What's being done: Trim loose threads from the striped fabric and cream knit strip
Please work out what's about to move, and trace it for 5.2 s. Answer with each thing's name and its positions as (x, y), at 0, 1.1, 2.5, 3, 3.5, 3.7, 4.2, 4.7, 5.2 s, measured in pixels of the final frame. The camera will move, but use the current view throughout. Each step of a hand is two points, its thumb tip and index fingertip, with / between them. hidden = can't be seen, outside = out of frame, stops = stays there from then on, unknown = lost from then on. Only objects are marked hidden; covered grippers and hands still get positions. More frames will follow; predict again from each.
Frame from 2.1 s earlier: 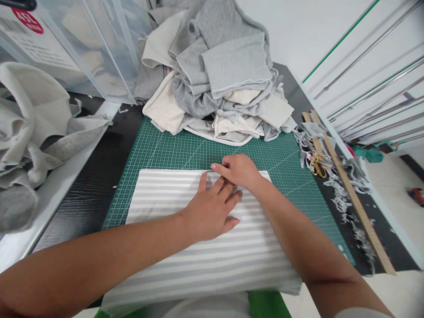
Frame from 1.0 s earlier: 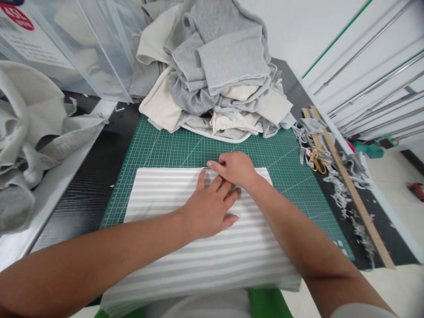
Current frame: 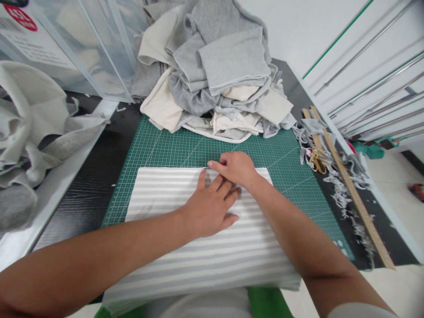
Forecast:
small black thread snips: (217, 163) (214, 163) (214, 162) (213, 162) (210, 163) (211, 163) (211, 162) (210, 163) (208, 165)
left hand: (241, 216)/(241, 190) (240, 216)/(240, 190) (235, 216)/(236, 190) (234, 213)/(235, 190) (234, 214)/(235, 190) (234, 214)/(235, 189) (234, 213)/(233, 188) stops
right hand: (209, 162)/(223, 170) (207, 162)/(221, 169) (205, 162)/(219, 168) (205, 162)/(220, 169) (203, 163)/(216, 168) (203, 164)/(217, 169) (203, 162)/(218, 169) (202, 162)/(217, 169) (200, 164)/(214, 169)

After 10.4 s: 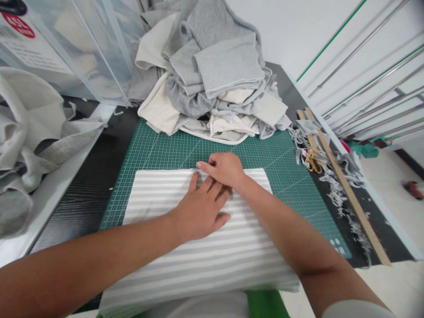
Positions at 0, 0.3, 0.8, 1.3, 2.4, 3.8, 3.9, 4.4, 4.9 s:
left hand: (231, 214)/(231, 190) (231, 214)/(230, 189) (232, 214)/(230, 189) (231, 214)/(230, 190) (231, 214)/(231, 190) (231, 214)/(230, 190) (231, 214)/(231, 190) (225, 215)/(226, 190) (221, 212)/(223, 190)

